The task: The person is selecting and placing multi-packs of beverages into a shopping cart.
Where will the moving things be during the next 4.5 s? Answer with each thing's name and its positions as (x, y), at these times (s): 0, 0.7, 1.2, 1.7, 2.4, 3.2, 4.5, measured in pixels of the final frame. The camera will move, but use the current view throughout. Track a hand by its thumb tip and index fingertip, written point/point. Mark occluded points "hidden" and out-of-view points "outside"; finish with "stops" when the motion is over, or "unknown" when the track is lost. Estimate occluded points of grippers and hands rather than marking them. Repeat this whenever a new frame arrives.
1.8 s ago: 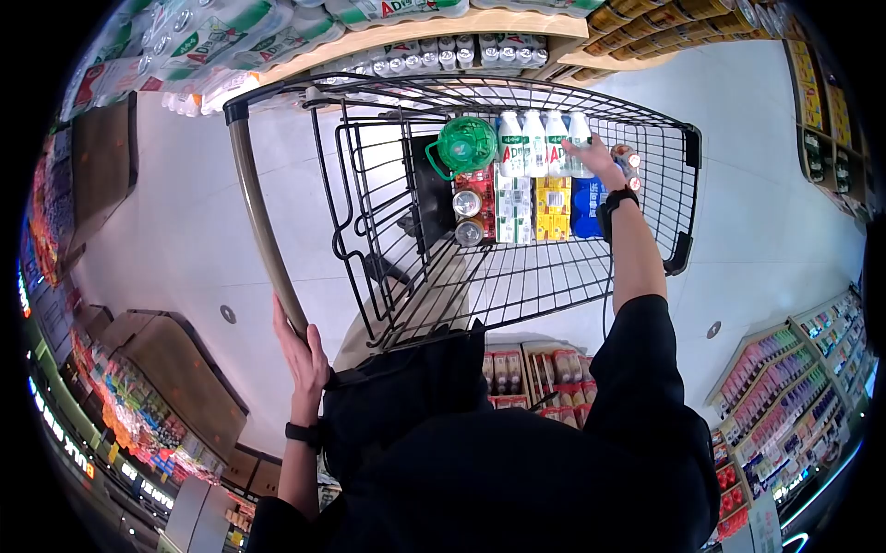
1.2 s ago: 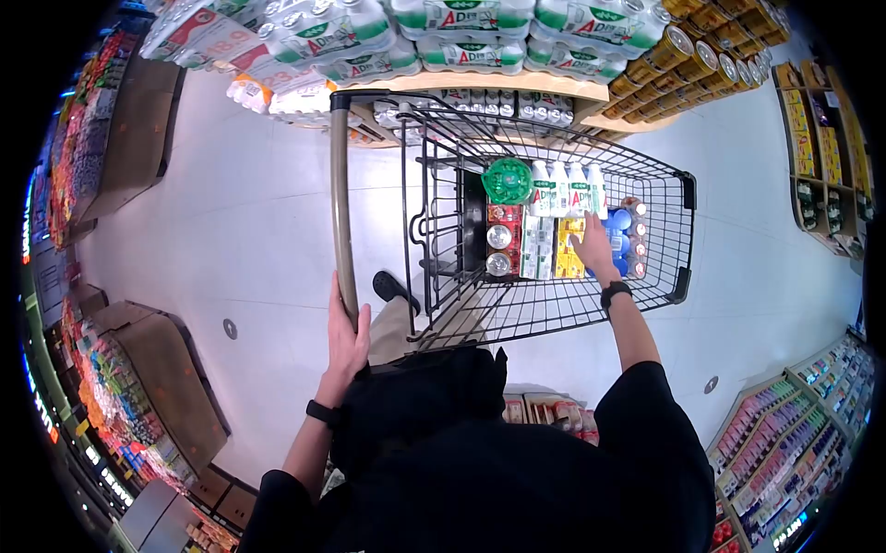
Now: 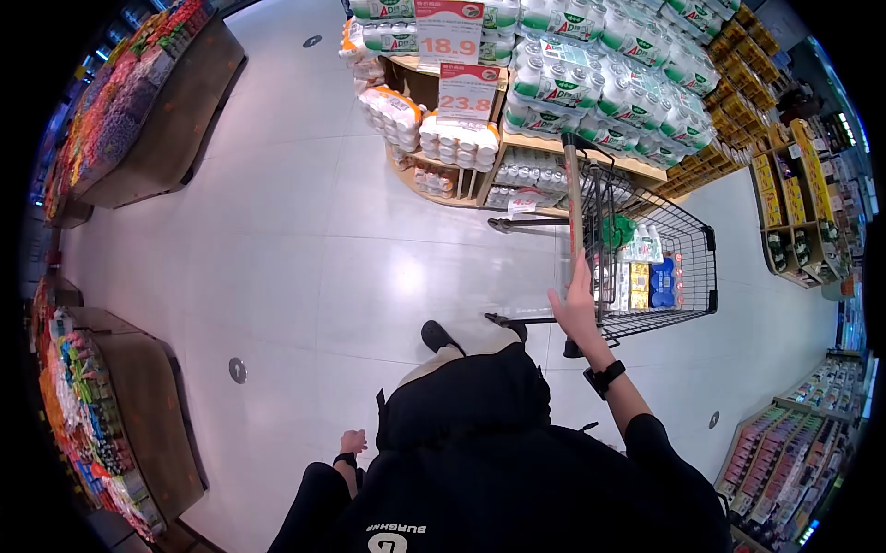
left hand: (362, 431)/(364, 439) (389, 339)/(386, 339) (381, 384)/(376, 388) (352, 218)/(350, 224) (313, 238)/(311, 248) (316, 156)/(315, 163) (319, 167)/(317, 175)
right hand: (551, 291)/(584, 251) (566, 287)/(584, 263) (563, 289)/(575, 272) (561, 261)/(580, 236) (563, 219)/(565, 216) (472, 192)/(494, 166) (452, 206)/(460, 206)

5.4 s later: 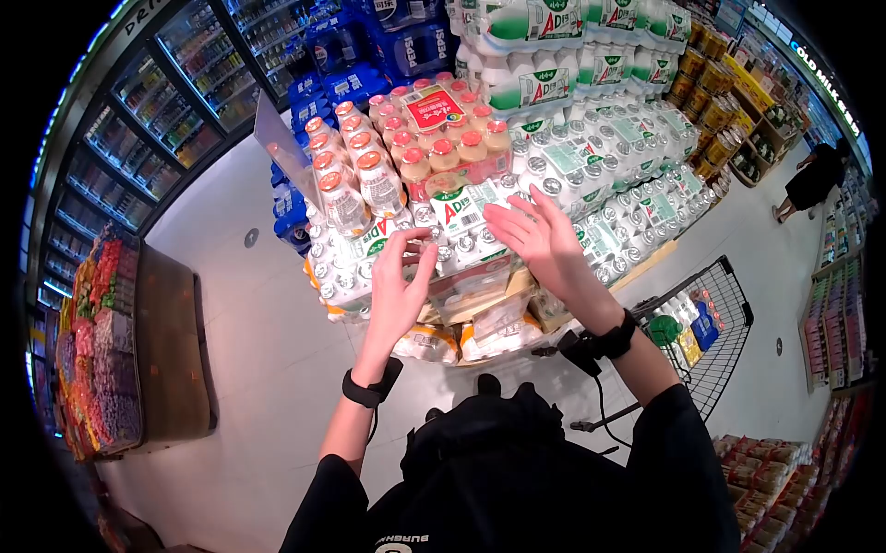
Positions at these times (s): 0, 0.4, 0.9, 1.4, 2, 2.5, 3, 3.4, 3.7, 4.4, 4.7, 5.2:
shrink-wrapped pack of red-capped drink bottles: (440, 129) (440, 129) (440, 129) (440, 129) (439, 127) (434, 125) (430, 118) (429, 117) (435, 120) (448, 133) (453, 140) (484, 173)
left hand: (436, 250)/(428, 236) (420, 217)/(405, 207) (396, 200)/(415, 202) (391, 188)/(427, 191) (401, 182)/(430, 185) (398, 178)/(430, 181) (400, 161)/(435, 157) (387, 151)/(414, 137) (389, 148)/(411, 133) (393, 147)/(424, 138) (401, 153)/(436, 148) (375, 173)/(447, 167)
right hand: (537, 189)/(509, 199) (515, 152)/(505, 174) (505, 143)/(499, 153) (502, 143)/(500, 152) (492, 124)/(491, 139) (463, 107)/(464, 122) (449, 104)/(453, 116) (466, 103)/(463, 115) (463, 108)/(470, 117) (474, 126)/(490, 137) (483, 134)/(496, 145) (545, 193)/(522, 198)

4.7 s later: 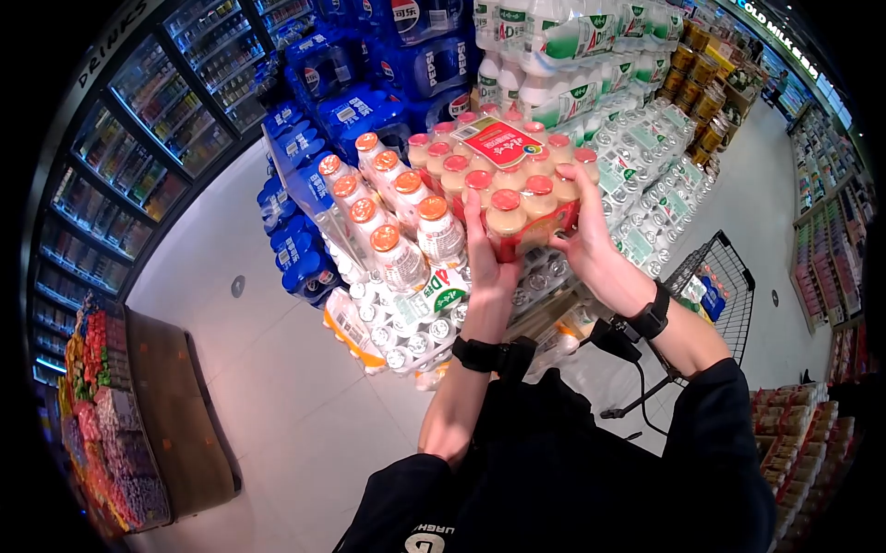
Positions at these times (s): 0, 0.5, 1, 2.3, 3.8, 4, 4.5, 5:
shrink-wrapped pack of red-capped drink bottles: (501, 170) (545, 203) (604, 296) (572, 446) (533, 502) (534, 498) (546, 469) (535, 474)
left hand: (468, 195)/(493, 182) (441, 222)/(510, 203) (463, 300)/(516, 270) (513, 523)/(491, 484) (467, 487)/(491, 475) (476, 478)/(497, 471) (473, 454)/(506, 448) (460, 468)/(475, 451)
right hand: (563, 171)/(558, 175) (624, 228)/(591, 230) (688, 291)/(650, 278) (677, 408)/(639, 371) (602, 441)/(571, 446) (593, 441)/(572, 441) (586, 407)/(561, 417) (580, 422)/(550, 430)

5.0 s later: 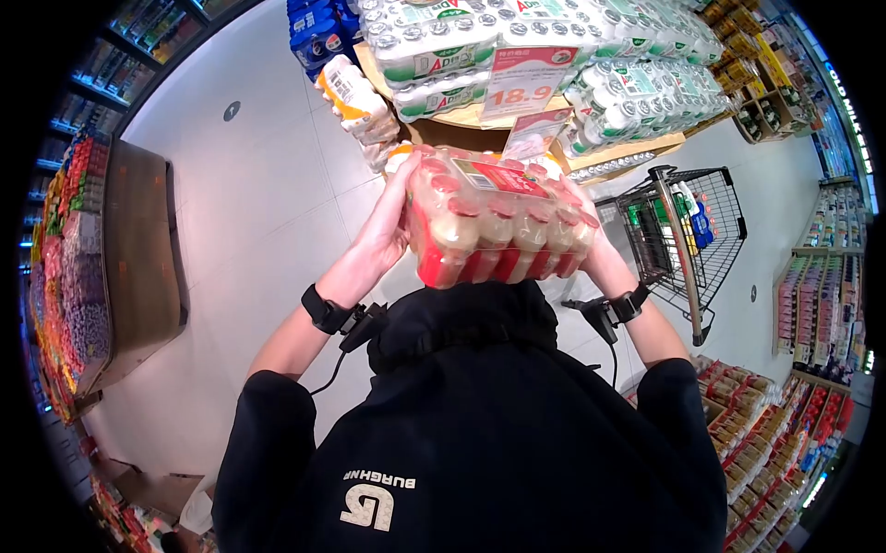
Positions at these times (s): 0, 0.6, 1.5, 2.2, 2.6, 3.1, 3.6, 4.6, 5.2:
shrink-wrapped pack of red-capped drink bottles: (498, 214) (511, 222) (498, 245) (549, 261) (672, 288) (690, 308) (720, 314) (739, 355) (757, 280)
left hand: (413, 153)/(434, 164) (470, 190)/(453, 152) (384, 208)/(426, 199) (409, 267)/(438, 234) (586, 259)/(587, 234) (671, 275)/(643, 251) (715, 273)/(707, 254) (749, 335)/(721, 330) (743, 255)/(735, 265)
right hand: (561, 174)/(525, 175) (559, 192)/(530, 188) (592, 224)/(587, 162) (635, 313)/(623, 242) (730, 309)/(723, 261) (729, 327)/(715, 304) (740, 349)/(735, 331) (757, 359)/(745, 352) (774, 263)/(758, 263)

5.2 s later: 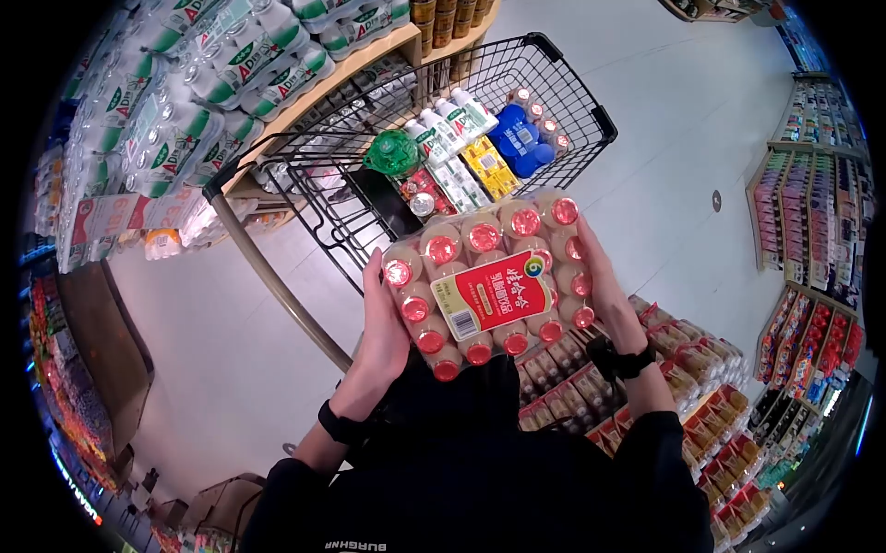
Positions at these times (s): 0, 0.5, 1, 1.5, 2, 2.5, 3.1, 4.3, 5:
shrink-wrapped pack of red-capped drink bottles: (489, 283) (493, 162) (490, 176) (487, 181) (484, 186) (486, 182) stops
left hand: (375, 252)/(428, 252) (420, 148)/(450, 147) (426, 166)/(448, 170) (429, 181)/(444, 187) (425, 181)/(443, 185) (427, 180)/(442, 201) (439, 172)/(450, 187) (312, 380)/(310, 356) (321, 363)/(299, 333)
right hand: (580, 216)/(543, 218) (530, 95)/(509, 119) (510, 118)/(499, 135) (505, 116)/(501, 138) (499, 119)/(514, 143) (497, 122)/(513, 140) (518, 129)/(525, 135) (343, 389)/(346, 351) (354, 383)/(354, 352)

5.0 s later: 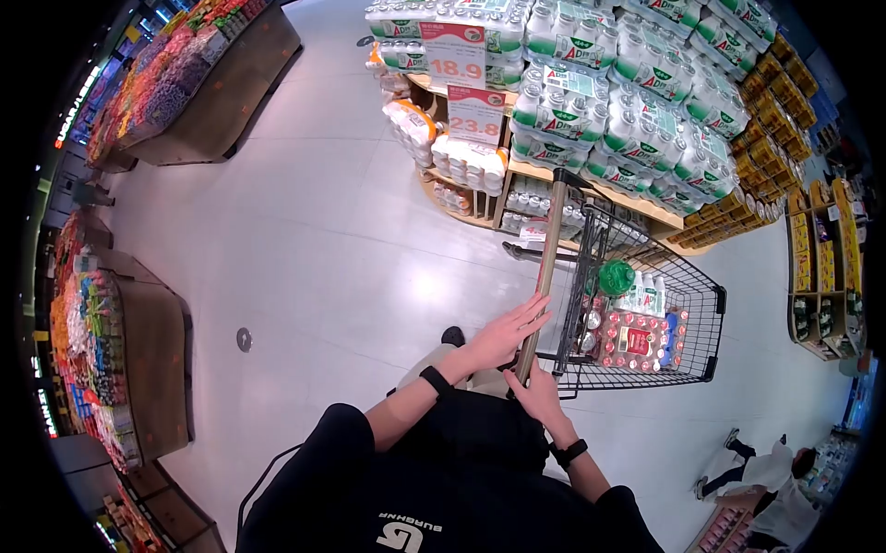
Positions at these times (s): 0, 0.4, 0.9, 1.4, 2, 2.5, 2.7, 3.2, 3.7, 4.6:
left hand: (519, 342)/(551, 315) (498, 330)/(532, 303) (321, 272)/(319, 267) (355, 242)/(356, 236) (434, 65)/(440, 55) (472, 21)/(470, 3) (475, 21)/(471, 3) (479, 25)/outside (476, 29)/(473, 2) (332, 270)/(327, 272)
right hand: (506, 375)/(521, 358) (513, 322)/(541, 307) (523, 252)/(556, 244) (543, 247)/(557, 252) (550, 195)/(554, 205) (551, 193)/(559, 208) (550, 193)/(561, 206) (549, 214)/(555, 227) (547, 235)/(556, 244) (553, 262)/(560, 263)

